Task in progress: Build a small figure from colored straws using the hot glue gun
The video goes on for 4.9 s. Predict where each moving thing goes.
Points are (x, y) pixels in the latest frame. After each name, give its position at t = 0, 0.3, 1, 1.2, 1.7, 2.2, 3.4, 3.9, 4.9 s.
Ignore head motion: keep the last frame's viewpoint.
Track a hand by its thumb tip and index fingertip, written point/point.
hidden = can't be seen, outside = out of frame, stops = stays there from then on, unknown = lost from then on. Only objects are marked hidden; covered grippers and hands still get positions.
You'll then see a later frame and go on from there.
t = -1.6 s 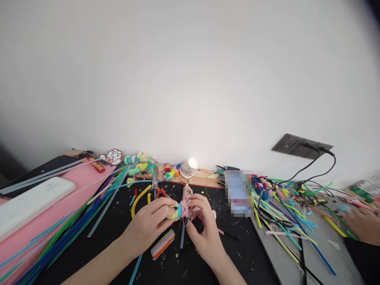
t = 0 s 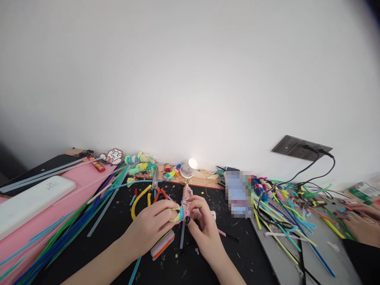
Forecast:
left hand: (168, 216)/(181, 213) (167, 215)/(181, 213) (169, 218)/(180, 213) (168, 216)/(179, 212) (171, 219)/(180, 216) (172, 217)/(179, 219) (172, 216)/(179, 220) (174, 219)/(176, 227) (174, 217)/(179, 222)
right hand: (189, 217)/(188, 213) (190, 220)/(186, 214) (190, 220)/(187, 215) (190, 219)/(188, 212) (192, 219)/(187, 213) (191, 219)/(186, 214) (187, 216)/(189, 210) (187, 215)/(186, 203) (188, 216)/(185, 209)

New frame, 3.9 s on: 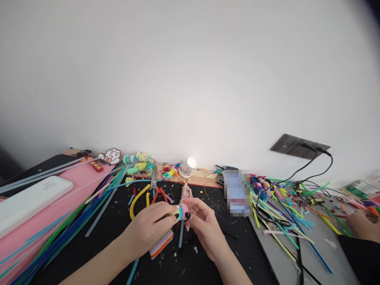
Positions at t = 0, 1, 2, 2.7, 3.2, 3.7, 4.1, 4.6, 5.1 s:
left hand: (172, 218)/(175, 226) (173, 216)/(178, 221) (171, 218)/(177, 216) (170, 215)/(178, 216) (170, 215)/(176, 221) unknown
right hand: (186, 214)/(185, 202) (187, 215)/(184, 208) (183, 216)/(183, 209) (188, 210)/(183, 205) (186, 212)/(182, 207) (185, 211)/(182, 204) (190, 216)/(182, 200) (186, 222)/(181, 202) (185, 223)/(181, 203)

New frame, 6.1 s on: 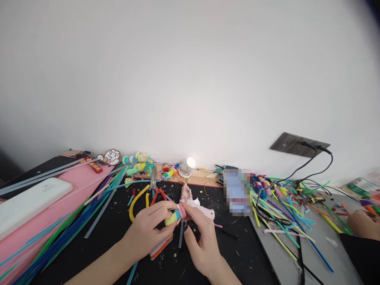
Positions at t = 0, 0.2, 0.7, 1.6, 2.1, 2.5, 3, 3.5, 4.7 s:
multicolored pipe-cleaner figure with pink tail: (177, 215) (177, 215) (177, 215) (171, 202) (172, 203) (168, 199) (168, 198) (167, 198) (171, 208)
left hand: (173, 216)/(170, 225) (173, 216)/(170, 225) (172, 217)/(170, 226) (172, 202)/(162, 210) (173, 205)/(165, 211) (171, 199)/(161, 206) (171, 200)/(161, 204) (169, 199)/(157, 204) (170, 211)/(167, 215)
right hand: (186, 225)/(181, 204) (186, 225)/(181, 204) (186, 225)/(182, 204) (192, 214)/(191, 227) (194, 213)/(193, 227) (182, 221)/(178, 228) (177, 225)/(175, 234) (179, 223)/(177, 231) (188, 217)/(183, 224)

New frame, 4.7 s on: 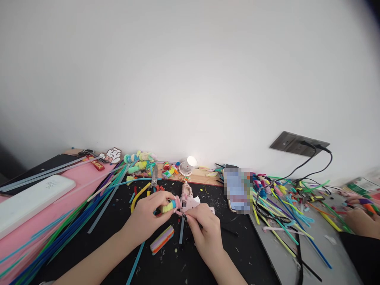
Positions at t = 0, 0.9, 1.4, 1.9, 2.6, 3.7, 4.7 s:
multicolored pipe-cleaner figure with pink tail: (172, 205) (161, 191) (160, 190) (160, 191) (160, 190) (159, 189) (162, 191)
pink hot glue gun: (189, 202) (189, 205) (185, 211) stops
left hand: (171, 207)/(168, 211) (160, 185)/(150, 194) (161, 187)/(151, 195) (162, 189)/(154, 196) (160, 186)/(150, 196) (157, 185)/(148, 192) (163, 188)/(153, 197)
right hand: (189, 213)/(184, 220) (198, 213)/(195, 199) (188, 216)/(183, 209) (185, 217)/(182, 213) (184, 217)/(182, 217) (185, 216)/(182, 213) (187, 219)/(183, 215)

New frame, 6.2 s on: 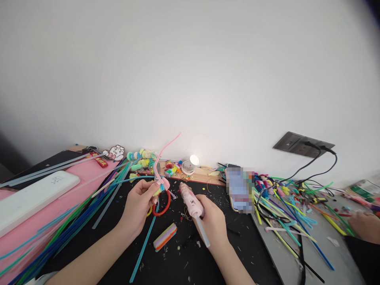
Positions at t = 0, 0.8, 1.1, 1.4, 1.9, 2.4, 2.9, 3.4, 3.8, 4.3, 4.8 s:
multicolored pipe-cleaner figure with pink tail: (161, 187) (173, 199) (172, 198) (175, 203) (171, 194) (172, 197) (175, 202) (175, 205) (175, 205) (176, 205) (180, 212)
left hand: (162, 183)/(151, 192) (174, 201)/(168, 206) (175, 199)/(169, 204) (175, 203)/(171, 207) (174, 192)/(164, 200) (172, 190)/(162, 197) (173, 194)/(168, 197) (174, 196)/(169, 199) (174, 196)/(167, 202) (173, 196)/(166, 202) (179, 203)/(170, 209)
right hand: (195, 210)/(192, 203) (193, 210)/(194, 191) (194, 211)/(189, 210) (193, 211)/(192, 202) (184, 215)/(184, 215) (183, 214)/(186, 216) (185, 210)/(188, 214) (187, 209)/(190, 213) (193, 201)/(193, 208) (199, 197)/(199, 208) (199, 197)/(199, 205)

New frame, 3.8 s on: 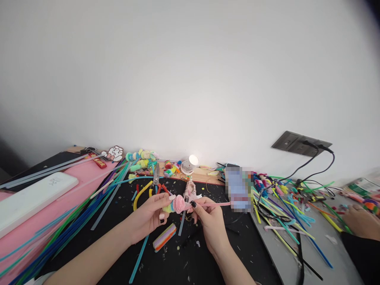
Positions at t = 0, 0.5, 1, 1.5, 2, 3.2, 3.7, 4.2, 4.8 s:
multicolored pipe-cleaner figure with pink tail: (175, 205) (175, 205) (179, 212) (185, 225) (186, 229) (180, 210) (174, 201) (172, 195) (170, 191)
pink hot glue gun: (190, 198) (190, 198) (190, 198) (190, 198) (190, 198) (190, 198) (190, 198) (191, 201) (202, 196)
short striped pipe-cleaner bundle: (164, 237) (164, 237) (164, 237) (164, 237) (164, 237) (158, 237) (161, 230) stops
left hand: (174, 196)/(166, 202) (173, 196)/(165, 202) (178, 203)/(169, 209) (183, 233)/(179, 218) (183, 236)/(182, 222) (179, 211)/(171, 214) (175, 201)/(168, 203) (172, 197)/(165, 202) (167, 196)/(164, 202)
right hand: (192, 200)/(192, 208) (198, 197)/(198, 207) (198, 197)/(198, 205) (201, 196)/(201, 201) (200, 196)/(200, 203) (214, 191)/(212, 199) (225, 189)/(220, 192) (202, 212)/(198, 196) (198, 203)/(195, 203)

